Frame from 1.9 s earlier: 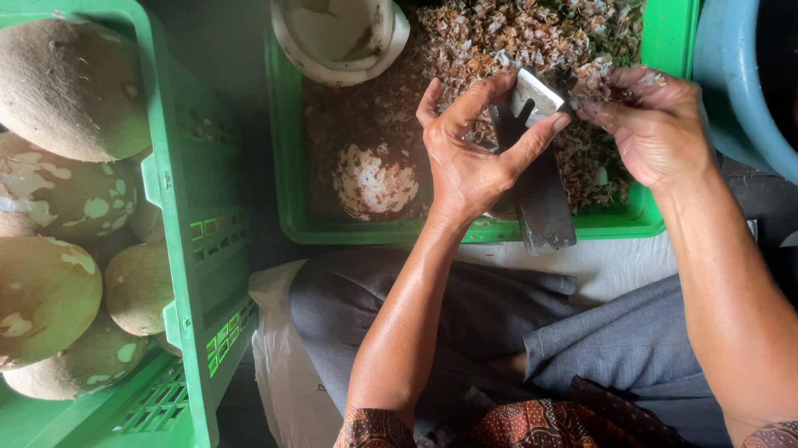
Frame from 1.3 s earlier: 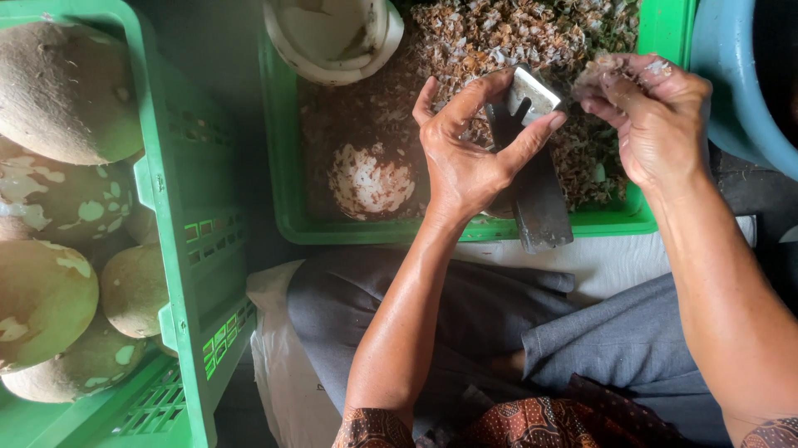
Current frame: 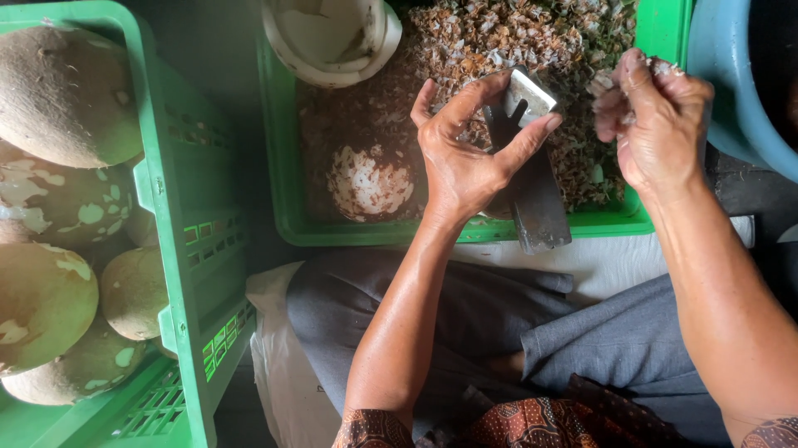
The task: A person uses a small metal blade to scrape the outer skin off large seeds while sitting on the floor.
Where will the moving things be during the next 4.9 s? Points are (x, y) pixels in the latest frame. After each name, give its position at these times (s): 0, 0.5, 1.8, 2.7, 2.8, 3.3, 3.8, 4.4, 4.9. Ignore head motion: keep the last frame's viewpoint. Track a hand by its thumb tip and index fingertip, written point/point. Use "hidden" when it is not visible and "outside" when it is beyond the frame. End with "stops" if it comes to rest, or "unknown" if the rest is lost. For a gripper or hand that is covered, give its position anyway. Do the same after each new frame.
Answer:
small slotted metal blade: (530, 97) (530, 98) (544, 110) (581, 128) (580, 127) (579, 131) (582, 137) (555, 106) (537, 104)
left hand: (553, 132)/(511, 88) (554, 131)/(512, 85) (561, 133)/(524, 93) (597, 159)/(577, 94) (597, 160)/(578, 96) (595, 162)/(578, 100) (598, 169)/(582, 109) (574, 135)/(539, 86) (565, 124)/(513, 103)
right hand: (636, 56)/(623, 76) (633, 59)/(627, 87) (736, 66)/(736, 57) (615, 118)/(552, 104) (608, 119)/(557, 110) (602, 116)/(559, 120) (602, 111)/(558, 115) (566, 159)/(547, 106) (547, 137)/(550, 114)

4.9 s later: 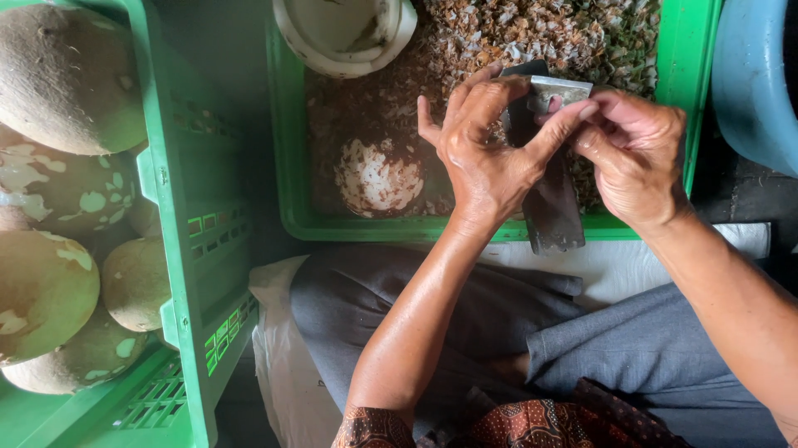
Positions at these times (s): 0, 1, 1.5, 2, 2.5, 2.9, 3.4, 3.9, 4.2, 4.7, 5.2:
small slotted metal blade: (559, 100) (561, 103) (558, 102) (607, 68) (720, 119) hidden hidden hidden hidden hidden hidden
dark rectangular whetstone: (544, 162) (544, 162) (544, 162) (544, 162) (544, 162) (615, 141) (584, 149) (588, 141) stops
left hand: (589, 122)/(535, 98) (540, 98)/(537, 105) (528, 94)/(532, 103) (536, 119)/(506, 95) (659, 217)/(578, 131) (599, 238)/(555, 155) (545, 227)/(528, 164) (537, 225)/(521, 162) (536, 224)/(523, 156) stops
right hand: (566, 134)/(571, 110) (570, 132)/(576, 129) (570, 132)/(573, 121) (635, 82)/(618, 76) (765, 128)/(757, 104) (668, 194)/(660, 180) (609, 182)/(599, 168) (611, 190)/(596, 176) (623, 162)/(612, 150) (619, 181)/(605, 165) (618, 178)/(605, 166)

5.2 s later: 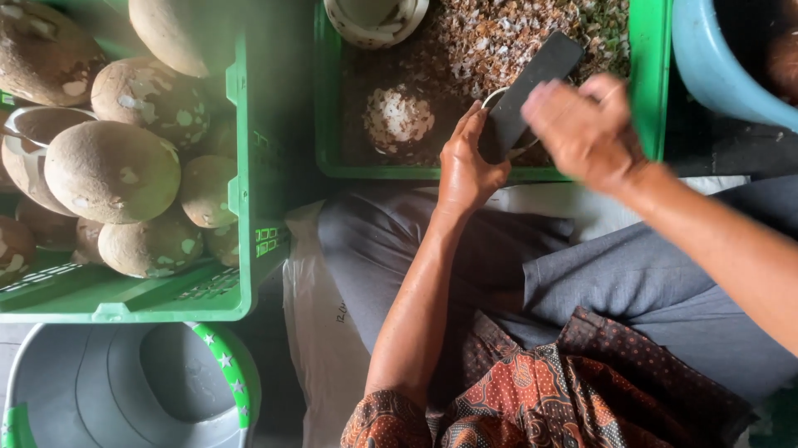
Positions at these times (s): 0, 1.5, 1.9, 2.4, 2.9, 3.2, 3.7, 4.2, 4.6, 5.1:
right hand: (543, 113)/(532, 104) (534, 108)/(523, 106) (551, 103)/(544, 101) (529, 108)/(521, 104) (533, 131)/(521, 126) (532, 117)/(520, 112) (542, 107)/(532, 98) (526, 116)/(518, 110) (551, 89)/(550, 87) outside/(785, 12)

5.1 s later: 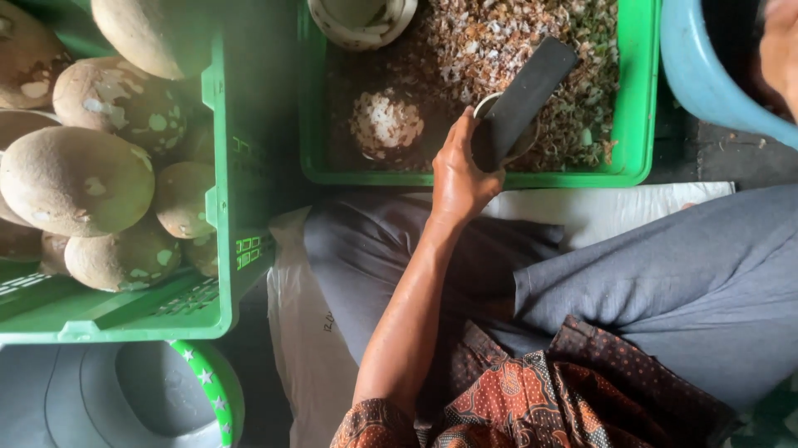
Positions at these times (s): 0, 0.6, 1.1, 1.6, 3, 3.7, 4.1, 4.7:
right hand: outside/(780, 12) (620, 45)/(611, 52) (530, 126)/(521, 120) (529, 114)/(519, 106) (518, 151)/(508, 148) (514, 163)/(499, 155) (523, 112)/(535, 96) (519, 143)/(517, 128)

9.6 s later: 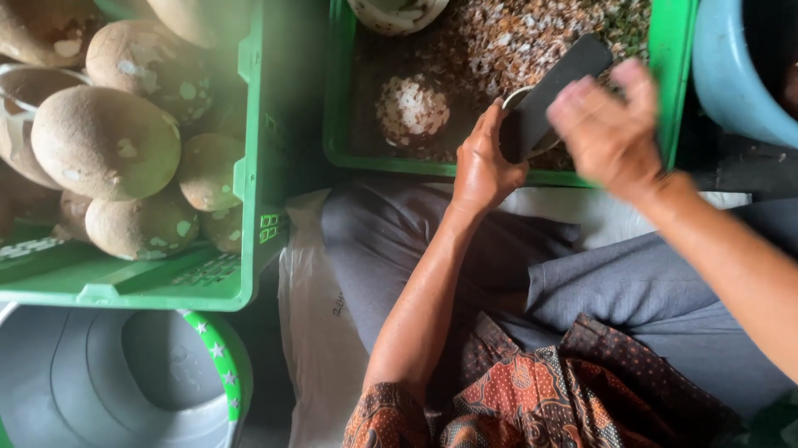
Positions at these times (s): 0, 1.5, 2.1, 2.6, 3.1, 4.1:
small slotted metal blade: hidden hidden (583, 93) (568, 95) (563, 89) (553, 90)
left hand: (516, 168)/(499, 103) (514, 170)/(497, 105) (543, 159)/(507, 112) (566, 100)/(556, 104) (557, 87)/(552, 93) (537, 67)/(532, 93)
right hand: (548, 122)/(545, 119) (545, 127)/(539, 121) (602, 98)/(599, 78) (593, 106)/(591, 99) (587, 106)/(584, 93) (576, 112)/(578, 94)

